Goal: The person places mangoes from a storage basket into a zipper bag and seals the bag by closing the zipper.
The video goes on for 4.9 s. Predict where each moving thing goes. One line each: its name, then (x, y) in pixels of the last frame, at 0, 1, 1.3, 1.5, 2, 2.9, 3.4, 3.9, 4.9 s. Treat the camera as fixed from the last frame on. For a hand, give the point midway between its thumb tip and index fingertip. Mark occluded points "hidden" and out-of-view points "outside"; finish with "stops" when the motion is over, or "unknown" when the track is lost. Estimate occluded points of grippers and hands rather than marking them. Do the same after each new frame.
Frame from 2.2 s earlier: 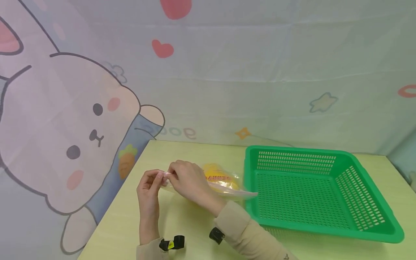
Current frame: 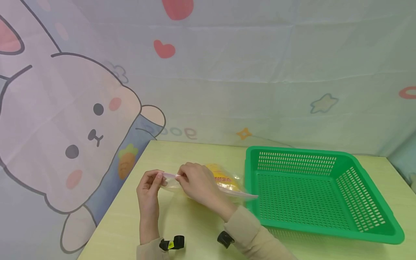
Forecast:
right hand: (178, 175) (182, 176) (184, 177) (185, 177) (188, 178) (192, 178) (194, 179) (196, 181) (199, 181)

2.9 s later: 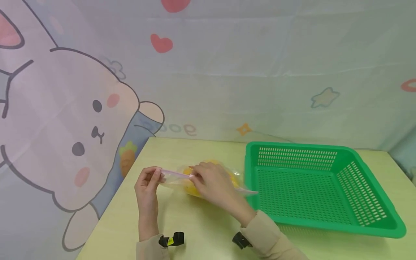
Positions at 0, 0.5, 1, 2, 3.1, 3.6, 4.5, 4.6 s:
right hand: (191, 175) (193, 176) (195, 178) (199, 178) (205, 180) (207, 180) (211, 181) (212, 181)

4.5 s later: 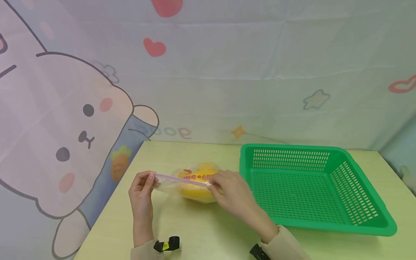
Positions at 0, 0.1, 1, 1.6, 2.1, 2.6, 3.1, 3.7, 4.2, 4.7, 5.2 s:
right hand: (207, 183) (207, 183) (214, 186) (215, 186) (218, 187) (220, 188) (223, 188) (227, 188) (231, 189) (233, 189) (235, 189)

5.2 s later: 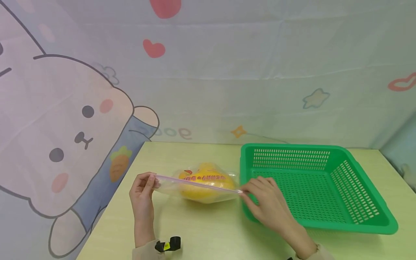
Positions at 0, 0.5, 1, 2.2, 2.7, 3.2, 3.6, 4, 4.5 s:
left hand: (156, 172) (156, 172) (156, 172) (156, 181) (161, 183) (164, 185) (168, 192) (171, 201) (168, 194)
right hand: (236, 190) (239, 191) (239, 191) (235, 177) (237, 171) (221, 181) (213, 181) (210, 182) (212, 184)

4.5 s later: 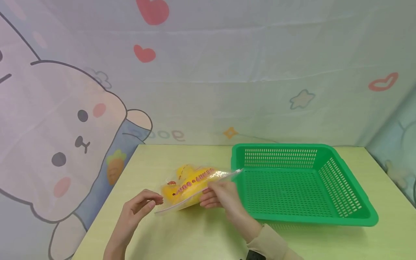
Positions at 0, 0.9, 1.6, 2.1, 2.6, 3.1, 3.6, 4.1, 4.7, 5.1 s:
clear zipper bag of yellow mangoes: (190, 186) (191, 185) (190, 186) (187, 188) (183, 189) (183, 190) (182, 192) (183, 194) (185, 197) (185, 199)
left hand: (160, 195) (173, 172) (176, 180) (173, 185) (170, 188) (172, 194) (175, 202) (181, 210) (189, 216) (195, 221)
right hand: (204, 184) (204, 186) (205, 184) (203, 183) (199, 176) (202, 172) (203, 169) (203, 164) (202, 163) (197, 160)

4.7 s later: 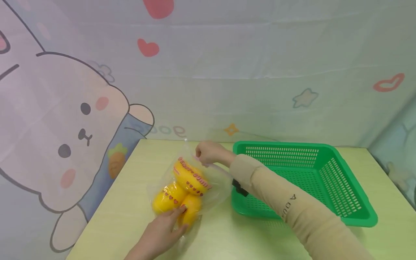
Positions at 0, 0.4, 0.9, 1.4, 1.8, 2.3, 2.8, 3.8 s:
clear zipper bag of yellow mangoes: (185, 192) (185, 194) (186, 194) (190, 192) (191, 192) (191, 189) (193, 186) (192, 180)
left hand: (188, 212) (194, 217) (202, 217) (209, 214) (203, 204) (194, 189) (195, 184) (195, 177)
right hand: (202, 160) (198, 157) (195, 156) (193, 158) (193, 155) (201, 151) (219, 150) (266, 171)

